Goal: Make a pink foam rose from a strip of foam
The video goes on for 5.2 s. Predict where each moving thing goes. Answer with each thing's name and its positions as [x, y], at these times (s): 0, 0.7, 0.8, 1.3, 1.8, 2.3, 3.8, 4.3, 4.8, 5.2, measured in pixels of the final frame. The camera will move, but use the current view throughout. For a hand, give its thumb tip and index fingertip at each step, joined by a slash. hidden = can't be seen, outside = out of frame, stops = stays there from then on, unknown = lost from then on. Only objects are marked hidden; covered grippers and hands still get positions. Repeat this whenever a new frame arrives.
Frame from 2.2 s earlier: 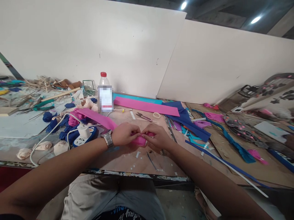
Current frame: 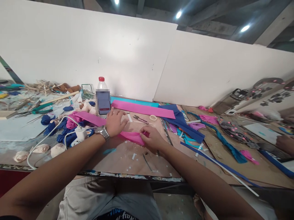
pink foam strip: [126, 135] [120, 134] [120, 133] [108, 125] [108, 126] stops
left hand: [128, 119]/[126, 115] [124, 116]/[120, 114] [125, 116]/[121, 115] [140, 134]/[136, 138] [137, 136]/[134, 139] [137, 135]/[132, 140] [132, 138]/[132, 138] [135, 137]/[133, 139] [136, 135]/[132, 139] [132, 136]/[133, 140]

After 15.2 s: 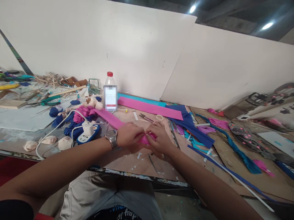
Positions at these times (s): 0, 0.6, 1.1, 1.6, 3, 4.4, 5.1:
left hand: [143, 136]/[141, 136] [143, 134]/[140, 136] [140, 134]/[139, 135] [142, 132]/[138, 133] [138, 127]/[140, 127] [139, 134]/[140, 135] [141, 134]/[140, 139]
right hand: [147, 134]/[147, 136] [146, 133]/[147, 136] [147, 133]/[147, 135] [147, 132]/[148, 134] [150, 129]/[151, 131] [146, 133]/[146, 135] [145, 133]/[145, 135]

